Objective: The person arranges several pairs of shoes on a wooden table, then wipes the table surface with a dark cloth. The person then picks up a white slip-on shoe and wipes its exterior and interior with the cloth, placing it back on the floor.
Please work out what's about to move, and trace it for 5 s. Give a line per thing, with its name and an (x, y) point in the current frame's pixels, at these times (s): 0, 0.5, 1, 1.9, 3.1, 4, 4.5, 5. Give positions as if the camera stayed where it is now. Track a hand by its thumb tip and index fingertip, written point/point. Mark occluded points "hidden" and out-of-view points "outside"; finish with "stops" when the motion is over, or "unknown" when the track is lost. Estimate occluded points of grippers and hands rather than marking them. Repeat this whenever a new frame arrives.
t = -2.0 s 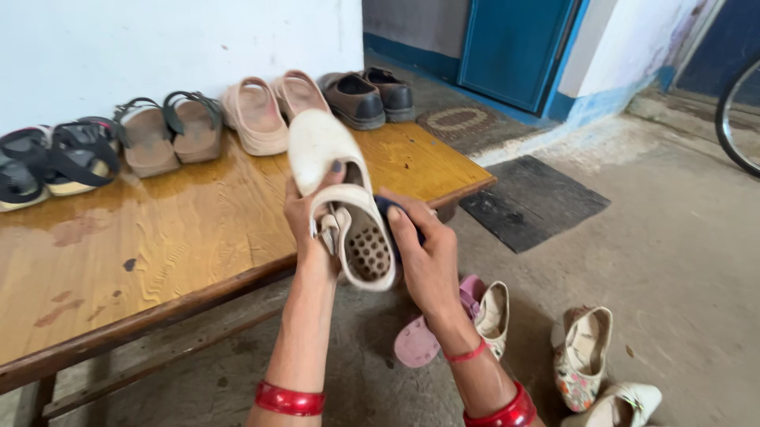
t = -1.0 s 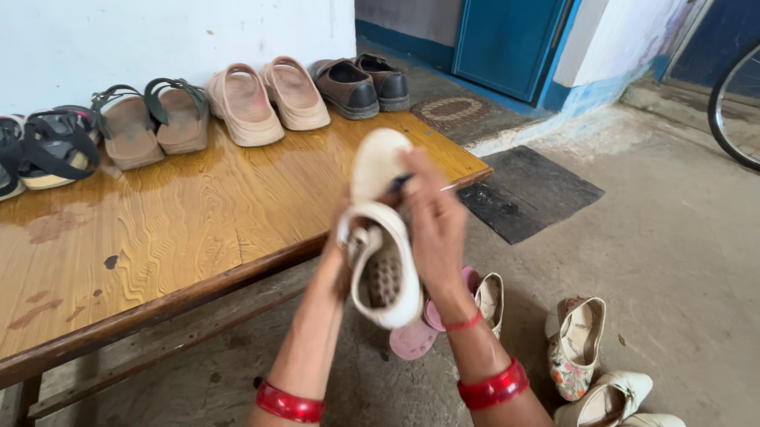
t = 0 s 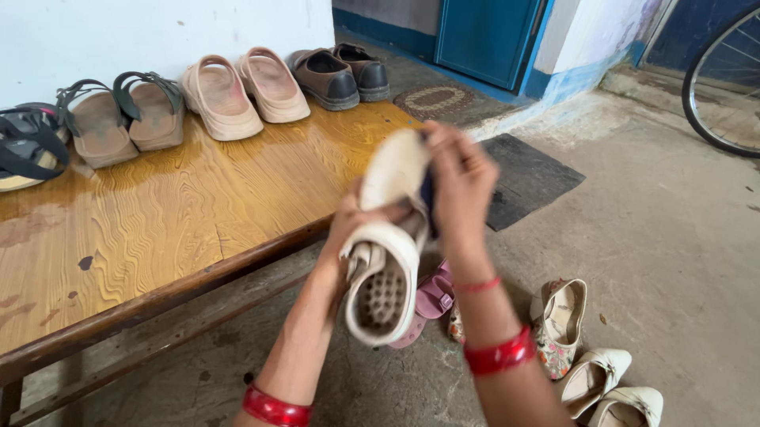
white strap shoe: (387, 240) (378, 218) (445, 241) (443, 191) (358, 221) (379, 213) (387, 217) (413, 197)
dark navy cloth: (427, 190) (425, 164) (523, 150) (543, 180) (487, 209) (499, 215) (508, 211) (498, 203)
left hand: (398, 199)/(393, 181) (390, 178)/(388, 160) (422, 183)/(409, 177) (409, 156)/(436, 165) (392, 180)/(421, 168) (404, 193)/(436, 175) (433, 205)/(435, 171) (489, 232)/(488, 222)
right hand: (435, 131)/(426, 120) (412, 163)/(413, 128) (485, 151)/(500, 124) (509, 156)/(538, 151) (424, 176)/(420, 167) (456, 160)/(438, 163) (458, 175)/(437, 175) (490, 165)/(481, 196)

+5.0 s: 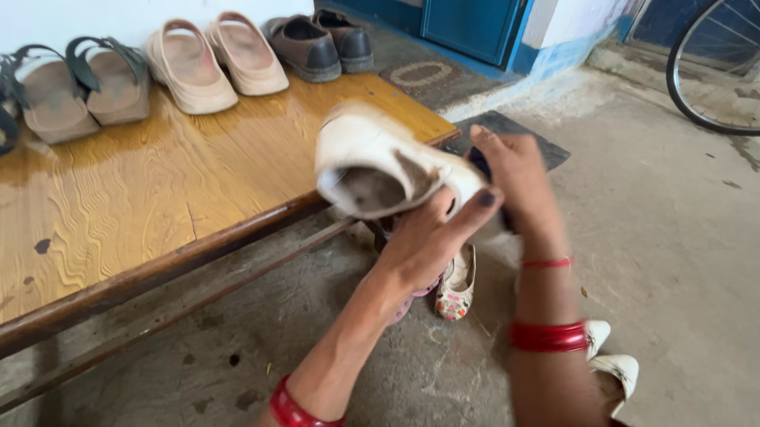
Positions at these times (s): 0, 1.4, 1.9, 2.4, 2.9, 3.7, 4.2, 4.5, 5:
white strap shoe: (398, 168) (452, 300) (450, 318) (447, 337) (459, 328) (432, 334) (436, 343) (433, 349) (430, 353)
dark navy cloth: (487, 172) (560, 278) (554, 285) (543, 285) (545, 283) (491, 323) (469, 290) (482, 329) (450, 335)
left hand: (483, 202)/(478, 192) (425, 295)/(439, 289) (424, 323)/(435, 315) (436, 319)/(446, 314) (432, 321)/(443, 317) (436, 358)/(439, 326) (435, 376)/(416, 328) (434, 385)/(418, 331) (428, 388)/(411, 333)
right hand: (478, 132)/(469, 165) (544, 245)/(543, 264) (539, 253)/(536, 272) (522, 252)/(522, 271) (521, 252)/(522, 270) (507, 296)/(498, 297) (477, 299)/(479, 285) (455, 333)/(451, 325) (450, 338)/(445, 332)

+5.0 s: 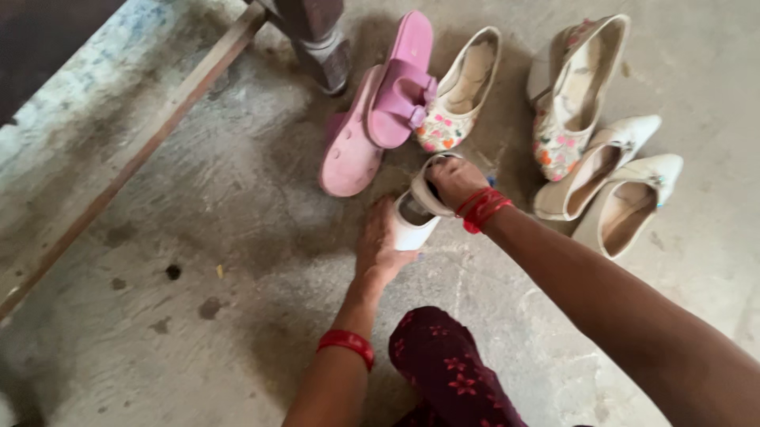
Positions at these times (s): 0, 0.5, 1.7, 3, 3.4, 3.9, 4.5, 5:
white strap shoe: (416, 216) (419, 198) (427, 190) (428, 200) (428, 197) (429, 200) (434, 206) (433, 205)
dark navy cloth: (439, 181) (488, 165) (514, 173) (465, 223) (470, 250) (482, 255) (469, 244) (466, 245)
left hand: (418, 256)/(387, 197) (398, 209)/(404, 180) (435, 195)/(437, 192) (437, 192)/(436, 200) (435, 194)/(434, 200) (450, 206)/(442, 207) (448, 209)/(453, 210) (438, 202)/(441, 205)
right hand: (440, 185)/(433, 178) (490, 156)/(481, 138) (492, 136)/(498, 139) (454, 228)/(461, 220) (450, 231)/(451, 232) (458, 232)/(460, 222) (454, 229)/(460, 211) (448, 231)/(461, 210)

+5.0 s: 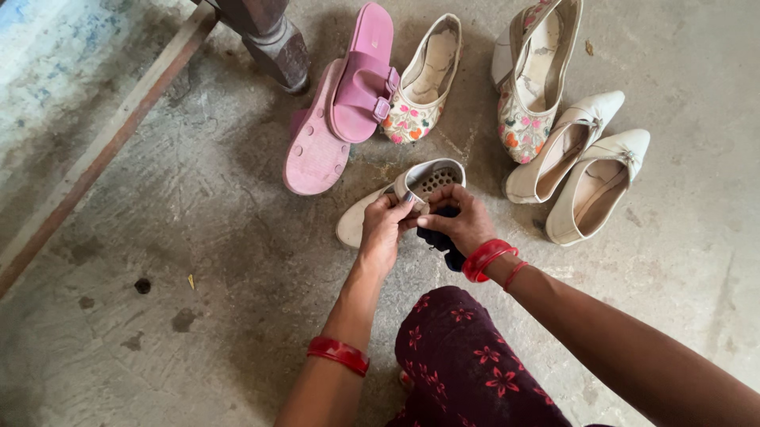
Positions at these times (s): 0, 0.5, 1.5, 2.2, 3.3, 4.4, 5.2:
white strap shoe: (404, 198) (405, 198) (415, 195) (404, 200) (437, 213) hidden hidden
dark navy cloth: (441, 235) (439, 229) (451, 227) (468, 226) (435, 166) hidden hidden
left hand: (409, 195)/(413, 197) (419, 215)/(419, 204) (392, 177)/(396, 176) (429, 224)/(441, 196) (430, 194)/(436, 172) unknown
right hand: (421, 223)/(432, 201) (420, 222)/(438, 206) (438, 224)/(432, 210) (452, 217)/(445, 212) (437, 154)/(437, 149) unknown

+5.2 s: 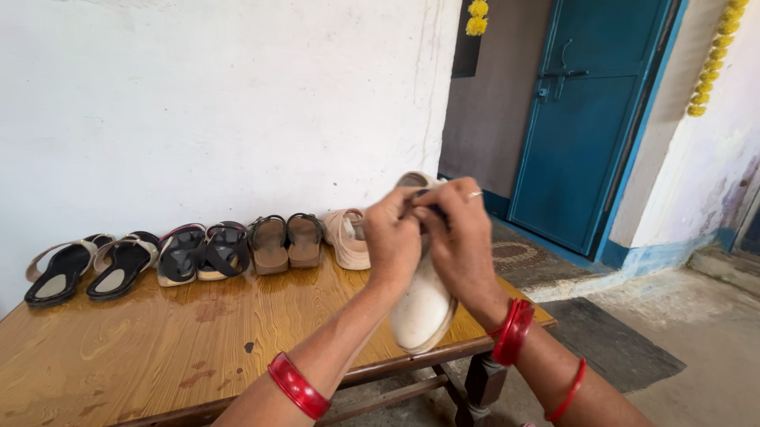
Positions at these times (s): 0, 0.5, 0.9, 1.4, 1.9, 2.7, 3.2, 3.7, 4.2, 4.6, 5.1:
white strap shoe: (423, 266) (442, 264) (443, 258) (452, 267) (450, 269) (453, 269) (440, 261) (468, 260) (482, 266) (473, 270) (464, 279)
dark navy cloth: (427, 204) (475, 190) (479, 191) (462, 184) (458, 200) (477, 208) (495, 270) (530, 293) (497, 234) (478, 222) (457, 234)
left hand: (420, 201)/(435, 193) (444, 202)/(451, 200) (440, 201)/(449, 193) (434, 196)/(446, 190) (438, 201)/(449, 199) (448, 208)/(459, 195) (431, 205)/(438, 196) (431, 232)/(457, 193) (448, 226)/(446, 231) (448, 229)/(445, 240) (435, 224)/(435, 230)
right hand: (427, 200)/(430, 203) (455, 180)/(458, 183) (459, 180)/(462, 183) (451, 176)/(455, 178) (453, 189)/(455, 190) (462, 204)/(467, 205) (456, 230)/(468, 266) (479, 266)/(465, 255) (497, 234)/(503, 231) (465, 228)/(473, 213) (453, 240)/(458, 227)

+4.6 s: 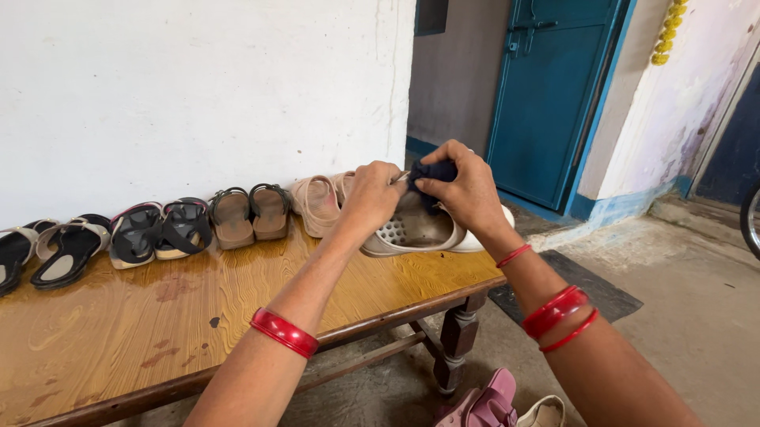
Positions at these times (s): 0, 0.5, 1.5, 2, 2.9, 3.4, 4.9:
white strap shoe: (430, 228) (422, 237) (394, 273) (392, 278) (395, 281) (401, 282) (410, 270)
dark navy cloth: (432, 177) (413, 191) (425, 219) (391, 237) (389, 250) (395, 258) (429, 255)
left hand: (405, 187)/(402, 199) (392, 183)/(393, 189) (403, 232)/(411, 242) (378, 202)/(408, 231) (377, 201)/(413, 229) (398, 206)/(416, 236) (411, 284)/(396, 258)
right hand: (419, 185)/(427, 168) (410, 198)/(414, 184) (432, 189)/(439, 184) (397, 213)/(395, 209) (394, 257)/(394, 245) (405, 271)/(405, 259) (434, 259)/(434, 253)

